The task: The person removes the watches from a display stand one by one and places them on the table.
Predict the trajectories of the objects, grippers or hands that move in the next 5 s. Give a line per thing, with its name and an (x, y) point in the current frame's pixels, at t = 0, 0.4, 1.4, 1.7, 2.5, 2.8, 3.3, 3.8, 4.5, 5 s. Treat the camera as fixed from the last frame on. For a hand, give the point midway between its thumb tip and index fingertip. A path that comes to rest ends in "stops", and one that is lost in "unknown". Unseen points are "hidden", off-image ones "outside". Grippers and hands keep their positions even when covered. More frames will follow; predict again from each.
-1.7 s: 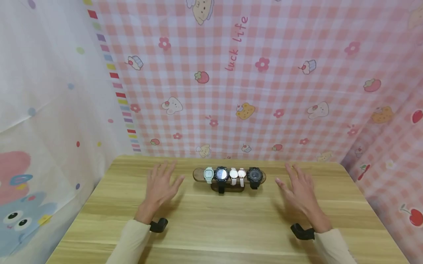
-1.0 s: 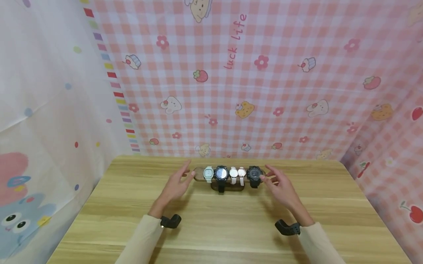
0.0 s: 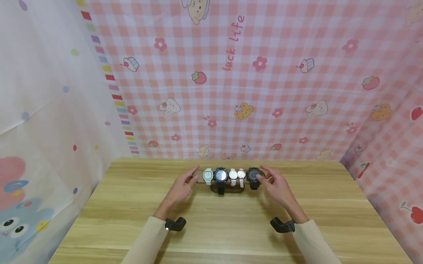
chunky black watch: (254, 177) (254, 176) (256, 176) (257, 176) (261, 177) (262, 177) (271, 179) (278, 185) (281, 196) (280, 207)
right hand: (255, 169) (252, 169) (255, 169) (256, 170) (259, 168) (260, 169) (268, 170) (274, 175) (275, 186) (272, 196)

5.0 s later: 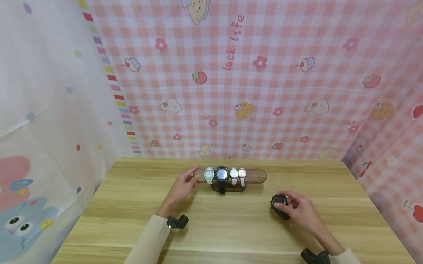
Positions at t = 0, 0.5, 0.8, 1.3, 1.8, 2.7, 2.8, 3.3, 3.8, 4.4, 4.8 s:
chunky black watch: (280, 205) (277, 210) (274, 212) stops
right hand: (273, 195) (268, 201) (265, 203) (263, 203) (262, 203) (253, 178) (250, 176) (241, 168) stops

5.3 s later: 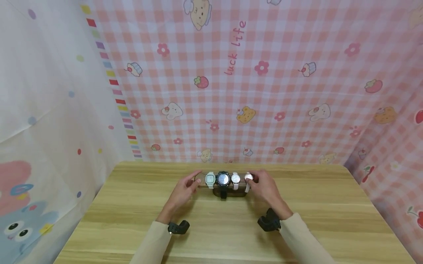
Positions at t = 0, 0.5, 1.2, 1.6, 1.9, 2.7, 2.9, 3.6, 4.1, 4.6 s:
rose-gold watch with white strap: (249, 179) (256, 179) (264, 179) (267, 179) (268, 179) (274, 178) (274, 179) (260, 193) (251, 206) (247, 213)
right hand: (244, 173) (252, 173) (259, 174) (262, 174) (263, 174) (269, 173) (269, 174) (256, 188) (246, 201) (243, 206)

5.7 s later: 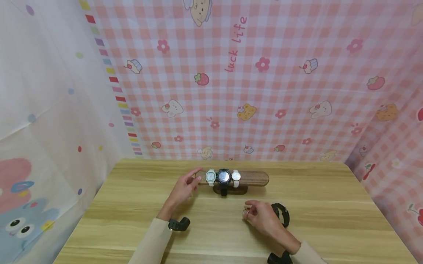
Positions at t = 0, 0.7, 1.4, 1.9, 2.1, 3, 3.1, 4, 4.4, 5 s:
round white watch: (236, 177) (236, 177) (236, 177) (236, 177) (236, 177) (240, 177) (241, 177) (253, 177) (258, 177) (263, 177)
right hand: (241, 205) (240, 180) (234, 172) (232, 173) (232, 174) (235, 173) (237, 173) (248, 173) (253, 174) (257, 173)

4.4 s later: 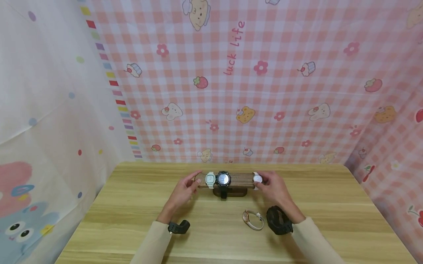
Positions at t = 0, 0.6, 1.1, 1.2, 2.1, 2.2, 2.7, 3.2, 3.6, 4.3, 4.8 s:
round white watch: (258, 179) (262, 179) (265, 179) (265, 179) (270, 177) (271, 177) (270, 175) (253, 184) (238, 196) (227, 208) (226, 213)
right hand: (253, 176) (257, 175) (260, 176) (260, 176) (265, 174) (265, 173) (264, 172) (249, 181) (234, 193) (224, 204) (222, 208)

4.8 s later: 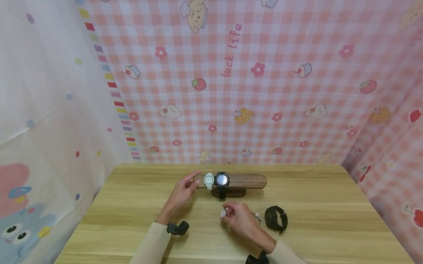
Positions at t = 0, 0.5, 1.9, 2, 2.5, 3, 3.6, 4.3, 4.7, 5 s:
left hand: (199, 174) (200, 174) (199, 174) (199, 174) (199, 174) (200, 174) (199, 173) (209, 175) stops
right hand: (221, 208) (220, 209) (238, 186) (242, 183) (254, 173) stops

